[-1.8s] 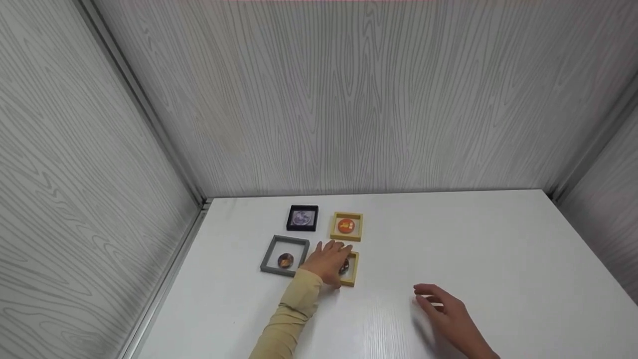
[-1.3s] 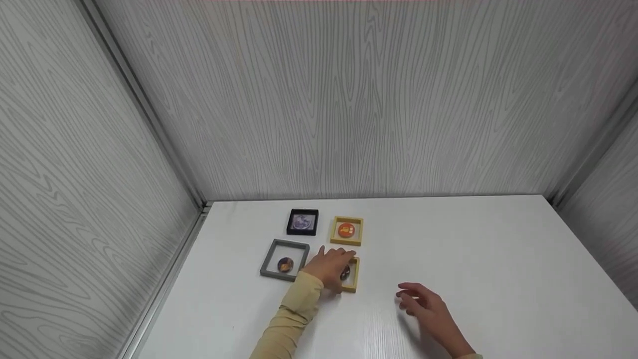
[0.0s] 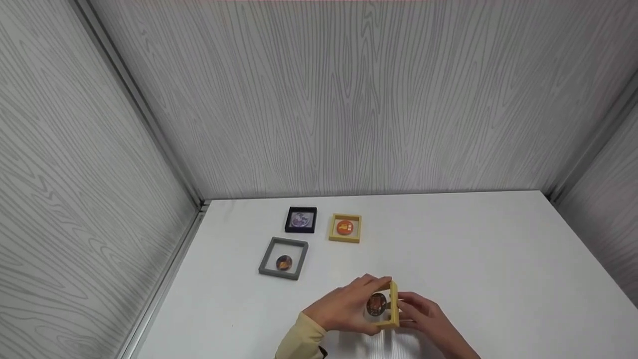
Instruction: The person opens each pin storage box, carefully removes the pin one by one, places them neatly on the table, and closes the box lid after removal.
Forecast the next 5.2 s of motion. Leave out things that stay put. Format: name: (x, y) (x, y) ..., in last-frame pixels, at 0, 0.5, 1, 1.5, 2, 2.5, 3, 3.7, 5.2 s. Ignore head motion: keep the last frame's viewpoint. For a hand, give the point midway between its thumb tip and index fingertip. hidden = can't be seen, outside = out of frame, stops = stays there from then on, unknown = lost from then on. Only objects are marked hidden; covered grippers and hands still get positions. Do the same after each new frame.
yellow square pin box: (379, 304) (388, 309) (392, 317) (391, 323) (392, 323) (384, 318) (377, 312) (369, 310) (361, 306)
dark round pin with red center: (377, 304) (387, 309) (391, 318) (389, 324) (390, 323) (380, 317) (371, 309) stops
left hand: (382, 299) (392, 304) (398, 312) (398, 318) (398, 318) (385, 308) (376, 299) (361, 293) (359, 295)
right hand: (390, 291) (395, 289) (393, 295) (388, 302) (391, 304) (393, 300) (386, 304) (379, 309) (361, 308)

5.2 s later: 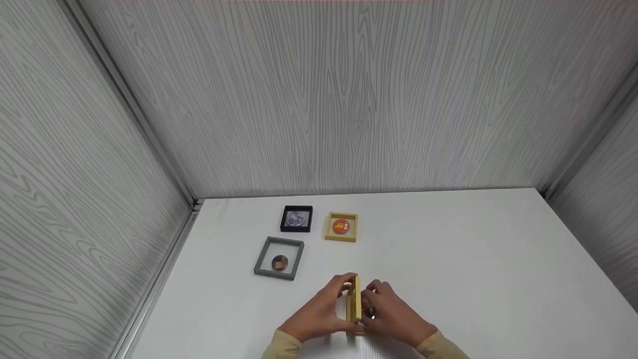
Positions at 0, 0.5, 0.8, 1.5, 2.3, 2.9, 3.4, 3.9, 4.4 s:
yellow square pin box: (358, 306) (359, 307) (361, 307) (369, 311) (374, 312) (373, 312) stops
dark round pin with red center: (369, 308) (369, 309) (375, 307) (447, 285) (464, 282) stops
left hand: (357, 295) (357, 295) (358, 296) (367, 298) (377, 302) (376, 302) (376, 303) (377, 307) (376, 309)
right hand: (358, 308) (358, 309) (367, 305) (437, 280) (452, 277) (396, 273) (372, 290) stops

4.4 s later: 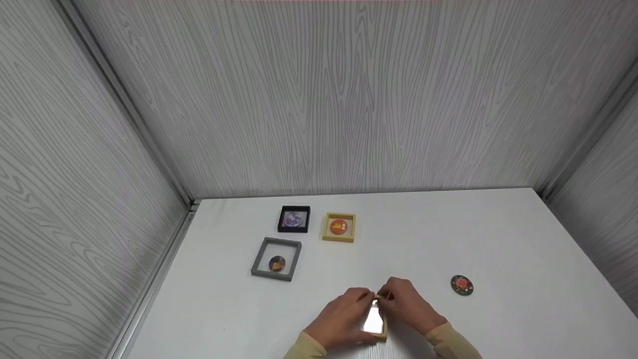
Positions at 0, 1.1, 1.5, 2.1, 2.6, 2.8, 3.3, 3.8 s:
yellow square pin box: (339, 227) (339, 227) (339, 227) (339, 227) (341, 226) (342, 226) (344, 233) (365, 260)
orange round pin: (338, 227) (338, 227) (338, 227) (338, 227) hidden hidden hidden (362, 259)
left hand: (374, 310) (376, 303) (369, 285) (340, 234) (340, 219) (342, 218) (343, 226) (363, 256)
right hand: (371, 293) (374, 285) (376, 287) (374, 283) (379, 266) (381, 265) (381, 265) (380, 256)

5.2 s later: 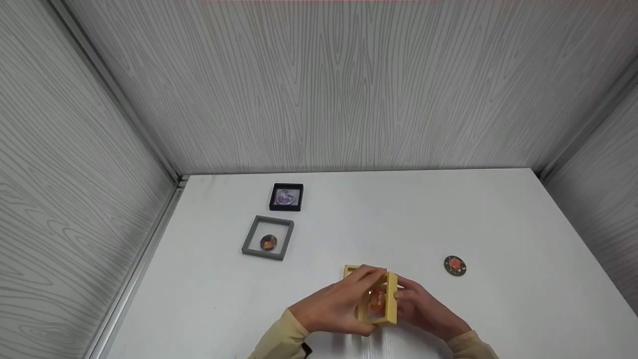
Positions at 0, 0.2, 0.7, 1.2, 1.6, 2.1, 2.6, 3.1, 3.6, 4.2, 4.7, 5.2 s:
yellow square pin box: (378, 298) (378, 299) (381, 305) (381, 303) (382, 305) (381, 313) (376, 318) (368, 325) (366, 329) (364, 326) stops
orange round pin: (376, 299) (376, 300) (379, 305) (376, 306) (376, 307) (376, 314) (370, 321) (365, 326) (364, 331) (362, 328) stops
left hand: (379, 294) (382, 295) (384, 299) (383, 298) (383, 300) (383, 308) (375, 309) (365, 313) stops
right hand: (380, 278) (380, 279) (379, 284) (376, 283) (376, 283) (377, 290) (378, 296) (373, 311) (365, 327) (363, 326) (361, 323) (348, 317)

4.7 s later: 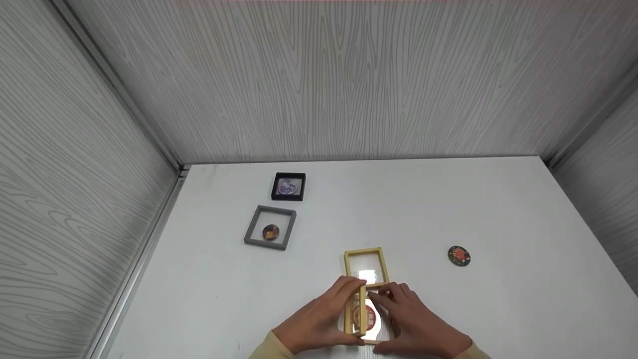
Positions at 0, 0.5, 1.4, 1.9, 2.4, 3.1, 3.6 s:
orange round pin: (365, 318) (363, 317) (388, 301) (402, 292) (452, 283) (462, 284) (460, 283)
left hand: (365, 307) (367, 307) (367, 305) (370, 307) (378, 309) (383, 316) (382, 317)
right hand: (363, 313) (350, 307) (343, 311) (391, 287) (440, 279) (449, 277) (445, 274)

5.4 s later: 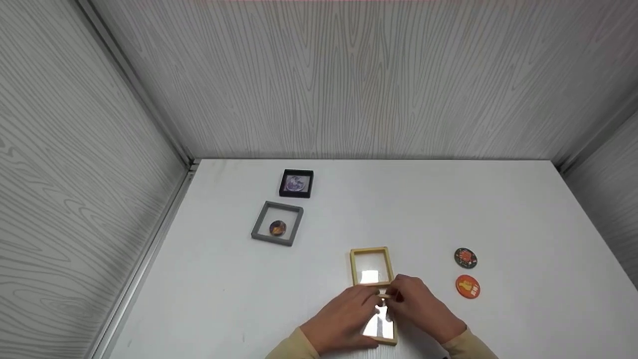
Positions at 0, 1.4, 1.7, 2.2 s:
left hand: (374, 320) (370, 318) (352, 275) (319, 218)

